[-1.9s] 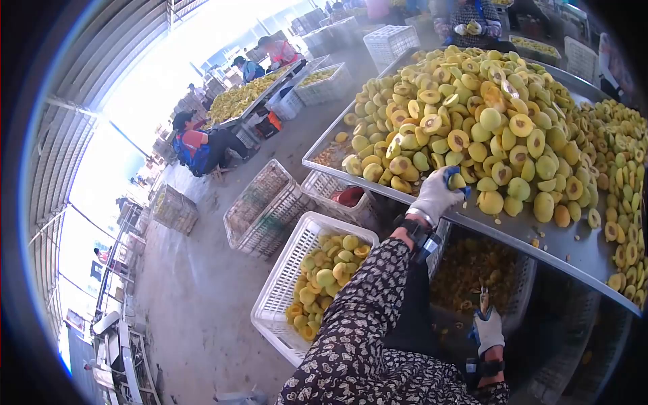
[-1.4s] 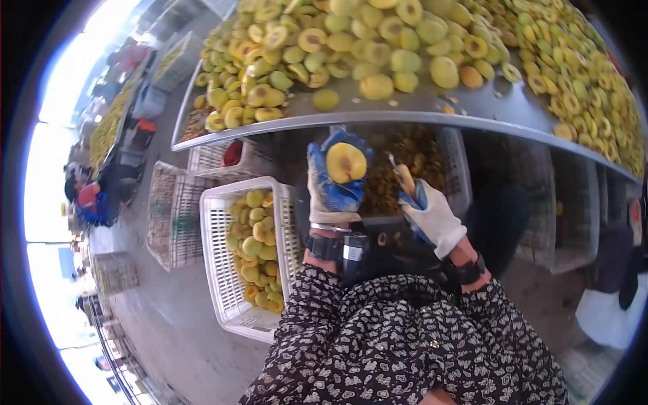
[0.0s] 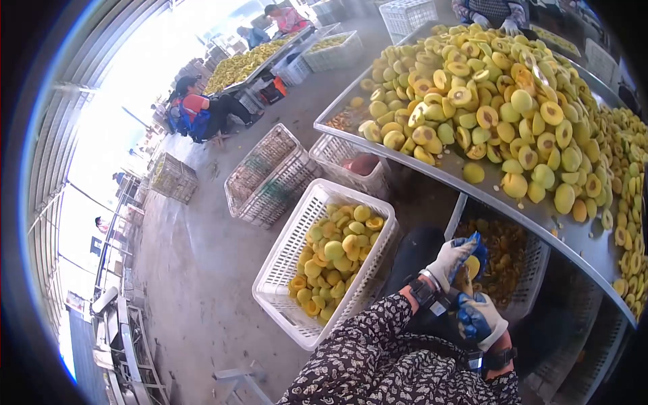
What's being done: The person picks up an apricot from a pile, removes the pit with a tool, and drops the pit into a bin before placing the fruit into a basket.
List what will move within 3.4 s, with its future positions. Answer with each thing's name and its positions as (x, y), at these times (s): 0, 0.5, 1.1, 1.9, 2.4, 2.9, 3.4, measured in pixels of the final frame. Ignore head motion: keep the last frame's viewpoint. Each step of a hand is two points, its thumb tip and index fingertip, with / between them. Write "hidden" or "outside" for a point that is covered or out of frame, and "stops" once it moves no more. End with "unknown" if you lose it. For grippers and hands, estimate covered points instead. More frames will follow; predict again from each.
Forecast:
wooden-handled pitting tool: (466, 281) (485, 279) (487, 298) (497, 296) (500, 262) (481, 272) (480, 272)
yellow apricot half: (471, 267) (487, 259) (400, 227) hidden hidden hidden hidden
yellow apricot half: hidden hidden hidden (534, 173) (489, 239) (487, 254) (486, 257)
left hand: (480, 235)/(481, 249) (486, 227)/(492, 237) (403, 214)/(405, 202) (539, 168)/(537, 163) (479, 213)/(500, 221) (481, 229)/(492, 238) (483, 232)/(491, 241)
right hand: (462, 300)/(462, 304) (490, 293)/(479, 301) (481, 307)/(485, 307) (494, 306)/(491, 307) (491, 284)/(499, 284) (473, 294)/(481, 289) (468, 289)/(477, 291)

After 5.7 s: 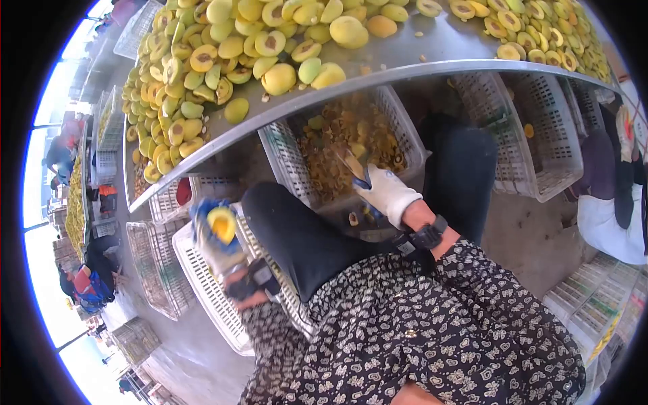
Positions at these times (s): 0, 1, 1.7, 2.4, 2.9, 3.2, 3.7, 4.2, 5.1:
wooden-handled pitting tool: (354, 165) (377, 164) (323, 162) (323, 203) (323, 215) (332, 186) (363, 179) (368, 174) (333, 167)
greenish apricot half: (310, 70) (276, 67) (307, 182) (306, 190) (319, 193) (312, 173) hidden hidden hidden
yellow apricot half: (328, 76) (328, 76) (328, 76) (328, 76) (328, 76) (328, 76) (328, 76) (358, 60) (300, 154)
left hand: (236, 220)/(210, 200) (254, 64)/(269, 60) (275, 167)/(298, 150) (269, 168)/(298, 160) (312, 154)/(331, 168) (284, 149)/(309, 143) (204, 211)/(206, 205) (365, 67)/(333, 61) (304, 149)/(294, 127)
right hand: (357, 186)/(357, 184) (377, 185)/(384, 183) (315, 183)/(320, 188) (338, 228)/(345, 217) (330, 229)/(335, 239) (347, 198)/(333, 218) (367, 193)/(370, 199) (372, 190)/(377, 198) (336, 197)/(348, 191)

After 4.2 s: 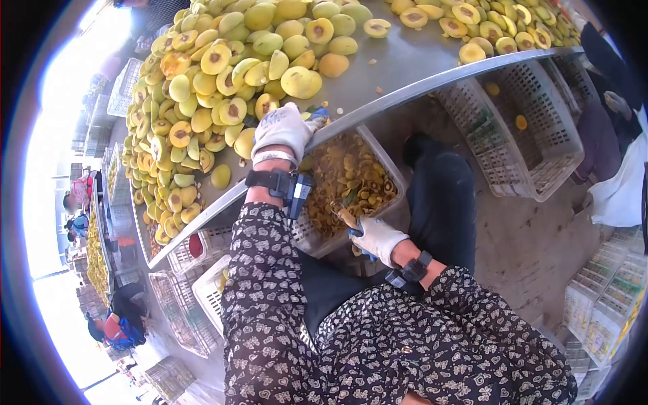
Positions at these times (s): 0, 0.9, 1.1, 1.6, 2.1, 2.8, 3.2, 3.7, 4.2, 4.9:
wooden-handled pitting tool: (347, 218) (302, 227) (306, 234) (315, 244) (316, 243) (311, 248) (314, 209) (305, 246) (310, 247) (322, 266)
yellow apricot half: (313, 111) (274, 218) (281, 224) (300, 231) (301, 229) (300, 237) (296, 233) (290, 233) (299, 237) (317, 249)
left hand: (319, 118)/(291, 118) (274, 216)/(262, 197) (267, 222)/(266, 200) (272, 215)/(286, 207) (273, 218)/(290, 208) (275, 224)/(290, 217) (279, 231)/(277, 210) (258, 230)/(284, 214) (263, 229)/(292, 222) (303, 224)/(318, 231)
right hand: (352, 233)/(359, 239) (309, 253)/(321, 245) (315, 260)/(326, 249) (320, 271)/(333, 258) (320, 267)/(333, 253) (314, 271)/(325, 263) (305, 223)/(311, 229) (318, 266)/(321, 247) (327, 268)/(332, 256) (333, 279)/(331, 290)

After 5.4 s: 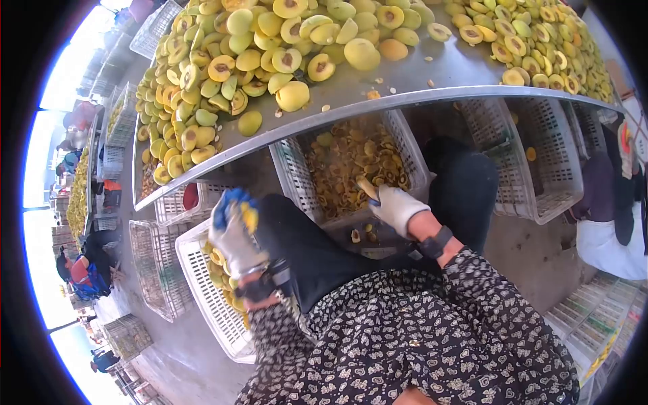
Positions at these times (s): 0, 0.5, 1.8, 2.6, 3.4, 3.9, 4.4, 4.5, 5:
wooden-handled pitting tool: (368, 188) (369, 184) (330, 194) (329, 209) (325, 209) (328, 210) (339, 219) (337, 217) (331, 212)
large yellow apricot half: (293, 96) (294, 94) (309, 180) (310, 194) (316, 195) (318, 198) (329, 210) (327, 207) (323, 201)
left hand: (232, 201)/(227, 192) (301, 93)/(257, 80) (276, 175)/(300, 157) (280, 187)/(307, 175) (286, 187)/(307, 182) (288, 188)/(308, 182) (310, 191)/(322, 191) (308, 190)/(320, 188) (300, 188)/(312, 186)
right hand: (369, 202)/(378, 194) (375, 197)/(381, 196) (337, 225)/(347, 213) (339, 236)/(350, 221) (334, 234)/(346, 222) (332, 233)/(344, 221) (342, 246)/(355, 244) (340, 240)/(353, 234) (333, 235)/(347, 229)

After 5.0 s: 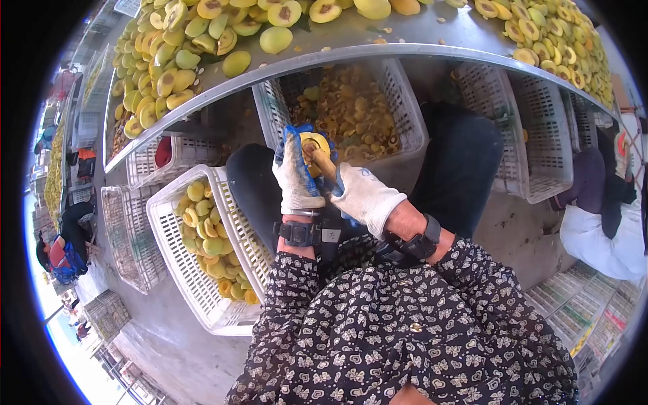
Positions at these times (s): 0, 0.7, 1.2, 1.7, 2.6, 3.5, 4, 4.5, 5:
wooden-handled pitting tool: (324, 163) (337, 187) (328, 191) (334, 171) (336, 150) (361, 141) (359, 134) (365, 142) (377, 138)
large yellow apricot half: (314, 152) (326, 169) (322, 172) (328, 156) (288, 144) hidden hidden hidden hidden
yellow-green apricot half: (236, 63) (236, 63) (236, 63) (236, 63) (236, 63) (240, 84) (243, 99) (177, 207) hidden
left hand: (290, 135)/(303, 135) (319, 138)/(325, 143) (298, 148)/(312, 147) (317, 118)/(339, 130) (264, 125)/(273, 119) (250, 59)/(221, 56) (213, 101)/(244, 76) (180, 206)/(179, 196) (264, 21)/(242, 15)
right hand: (326, 190)/(340, 184) (331, 208)/(334, 216) (336, 205)/(330, 217) (347, 185)/(338, 205) (352, 171)/(339, 191) (360, 160)/(367, 163) (358, 161)/(363, 159) (362, 167)/(371, 165) (378, 159)/(385, 161)

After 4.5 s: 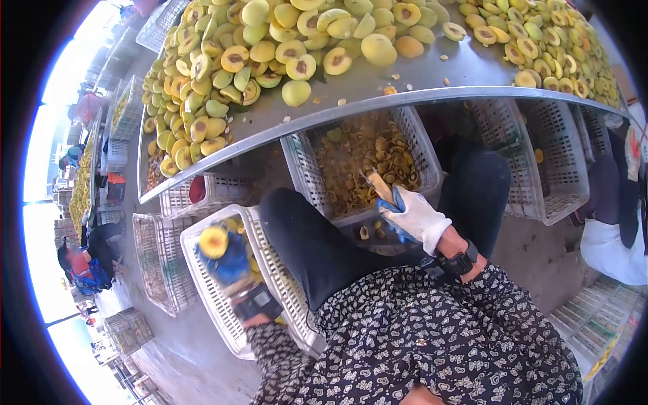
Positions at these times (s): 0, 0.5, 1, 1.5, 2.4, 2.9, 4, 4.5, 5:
wooden-handled pitting tool: (381, 187) (393, 182) (401, 150) (352, 157) (352, 211) (351, 214) (381, 177) (389, 184) (380, 175)
greenish apricot half: (301, 67) (301, 67) (309, 96) (333, 193) (330, 197) (339, 198) hidden hidden hidden
pale green apricot half: (296, 93) (296, 93) (296, 93) (296, 93) (296, 93) (296, 93) (296, 93) (287, 113) (277, 139)
left hand: (216, 242)/(215, 232) (283, 79)/(263, 71) (308, 90)/(303, 89) (299, 178)/(328, 168) (306, 177)/(320, 164) (319, 178)/(335, 173) (207, 247)/(204, 243) (315, 100)/(300, 96) (245, 143)/(267, 120)
right hand: (379, 210)/(388, 207) (394, 201)/(401, 202) (389, 175)/(392, 175) (348, 194)/(351, 187) (353, 238)/(365, 228) (351, 239)/(360, 233) (380, 194)/(386, 195) (388, 202)/(394, 202) (377, 196)/(382, 194)

